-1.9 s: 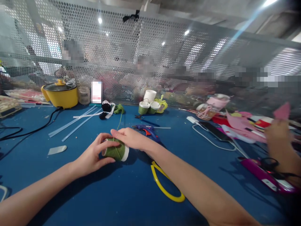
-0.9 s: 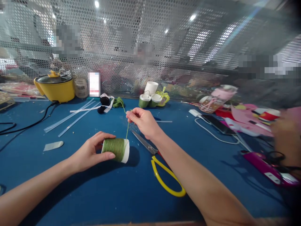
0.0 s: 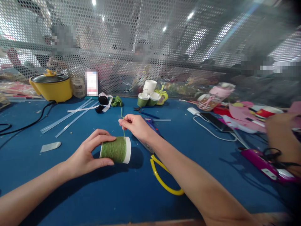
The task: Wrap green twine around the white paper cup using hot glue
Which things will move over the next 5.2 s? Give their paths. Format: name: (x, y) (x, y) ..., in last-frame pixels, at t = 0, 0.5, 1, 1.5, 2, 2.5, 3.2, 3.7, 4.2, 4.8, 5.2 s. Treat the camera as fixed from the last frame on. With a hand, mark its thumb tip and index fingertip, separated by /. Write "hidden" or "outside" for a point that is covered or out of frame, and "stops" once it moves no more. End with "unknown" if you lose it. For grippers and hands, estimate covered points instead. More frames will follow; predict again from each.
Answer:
white paper cup wrapped in green twine: (116, 149) (116, 149) (116, 148) (115, 146) (112, 139) (112, 140) (118, 158) (117, 154) (114, 145) (111, 141) (110, 140)
blue hot glue gun: (151, 125) (151, 125) (151, 125) (151, 125) (151, 125) (151, 125) (151, 125) (145, 123) (149, 121) (143, 123) (150, 129)
green twine: (122, 119) (121, 119) (119, 117) (119, 118) (118, 116) (118, 117) (111, 122) (116, 115) stops
left hand: (112, 160)/(116, 140) (112, 160)/(117, 140) (112, 160)/(115, 139) (112, 157)/(114, 136) (111, 149)/(111, 131) (112, 147)/(112, 131) (114, 168)/(118, 138) (115, 162)/(118, 142) (111, 153)/(115, 134) (109, 148)/(111, 130) (109, 147)/(110, 129)
right hand: (118, 120)/(123, 126) (116, 125)/(120, 131) (114, 128)/(119, 134) (114, 128)/(120, 134) (123, 118)/(127, 130) (123, 131)/(126, 136) (107, 110)/(103, 124) (140, 116)/(143, 120) (151, 126)/(150, 125) (142, 138)/(138, 134) (142, 139)/(143, 143)

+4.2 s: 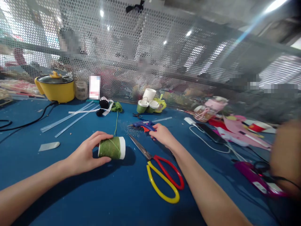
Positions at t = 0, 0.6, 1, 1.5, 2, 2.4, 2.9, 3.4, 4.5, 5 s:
white paper cup wrapped in green twine: (112, 148) (110, 143) stops
blue hot glue gun: (147, 127) (143, 128) (149, 135) (147, 141) (145, 143) (145, 143) (145, 143) (145, 141) (145, 141) (146, 144)
left hand: (109, 156)/(114, 137) (108, 151)/(110, 133) (107, 149)/(110, 132) (107, 147)/(109, 131) (107, 148)/(109, 131) (107, 148)/(109, 131) (106, 149)/(110, 132) (105, 152)/(113, 138) (105, 150)/(113, 136) (107, 150)/(111, 134)
right hand: (149, 132)/(148, 131) (140, 143)/(136, 139) (140, 143)/(141, 148) (141, 149)/(144, 154) (143, 148)/(140, 151) (143, 147)/(143, 152) (143, 148)/(144, 153) (144, 145)/(141, 148) (144, 145)/(140, 149) (144, 147)/(145, 154)

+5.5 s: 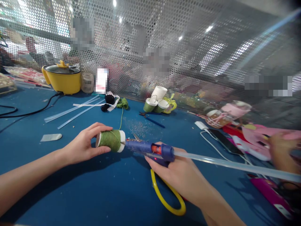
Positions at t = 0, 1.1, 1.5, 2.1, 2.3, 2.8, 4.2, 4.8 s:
white paper cup wrapped in green twine: (111, 140) (116, 145) (114, 143) (111, 139) (111, 139) (114, 143) (111, 137) (113, 138)
blue hot glue gun: (153, 151) (154, 144) (155, 145) (153, 148) (153, 148) (155, 145) (150, 148) (154, 145)
left hand: (109, 146)/(113, 129) (108, 152)/(119, 141) (108, 150)/(118, 136) (109, 146)/(113, 129) (110, 146)/(113, 129) (107, 150)/(118, 137) (109, 145)/(113, 128) (108, 147)/(115, 132)
right hand: (149, 154)/(148, 159) (150, 148)/(147, 151) (150, 148)/(148, 152) (150, 152)/(146, 155) (149, 153)/(148, 158) (151, 148)/(146, 149) (148, 152)/(143, 154) (150, 149)/(146, 150)

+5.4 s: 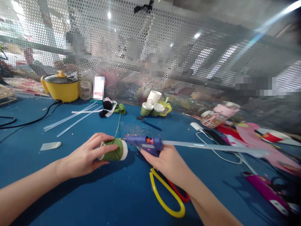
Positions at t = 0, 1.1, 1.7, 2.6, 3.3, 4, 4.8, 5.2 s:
blue hot glue gun: (147, 143) (151, 134) stops
left hand: (107, 157)/(117, 147) (106, 159)/(118, 149) (106, 157)/(118, 147) (107, 158)/(119, 150) (110, 152)/(113, 138) (109, 159)/(117, 141) stops
right hand: (142, 150)/(148, 158) (114, 125)/(112, 146) (117, 121)/(120, 135) (108, 140)/(110, 141) (124, 119)/(123, 117) (120, 125)/(118, 124) (119, 132)/(116, 130) (118, 134)/(115, 131)

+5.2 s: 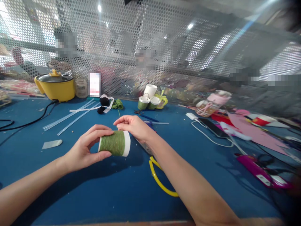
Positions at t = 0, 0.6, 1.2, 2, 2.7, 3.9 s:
white paper cup wrapped in green twine: (115, 143) (115, 142) (113, 139) (113, 151) (111, 142) (108, 141)
blue hot glue gun: (150, 125) (150, 125) (150, 125) (150, 125) (146, 126) (144, 139)
green twine: (119, 116) (118, 115) (116, 117) (113, 119) stops
left hand: (109, 152)/(114, 134) (109, 152)/(114, 134) (111, 150)/(111, 125) (113, 157)/(119, 137) (111, 150)/(112, 135) (109, 145)/(109, 132)
right hand: (117, 127)/(114, 125) (114, 125)/(114, 124) (121, 140)/(119, 128) (120, 115)/(108, 128) (152, 133)/(152, 134) (139, 146)/(142, 152)

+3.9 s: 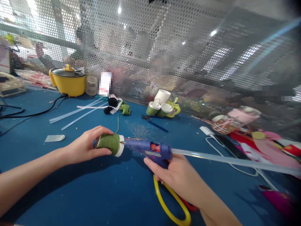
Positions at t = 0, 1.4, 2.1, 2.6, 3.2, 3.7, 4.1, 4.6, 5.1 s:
white paper cup wrapped in green twine: (111, 144) (111, 148) (111, 147) (111, 150) stops
blue hot glue gun: (152, 150) (152, 152) (151, 155) (151, 149) (151, 147) (152, 149) (152, 154) (153, 152) (148, 144)
left hand: (111, 150)/(113, 135) (110, 154)/(115, 140) (110, 154)/(114, 140) (108, 157)/(115, 143) (107, 157)/(115, 144) (108, 157)/(114, 141) (109, 156)/(114, 140) (108, 157)/(114, 141) (107, 157)/(115, 143)
right hand: (145, 157)/(147, 165) (147, 159)/(149, 166) (148, 164)/(157, 179) (147, 157)/(151, 166) (147, 157)/(155, 168) (147, 159)/(156, 171) (146, 164)/(155, 177) (147, 161)/(152, 170) (143, 152)/(150, 163)

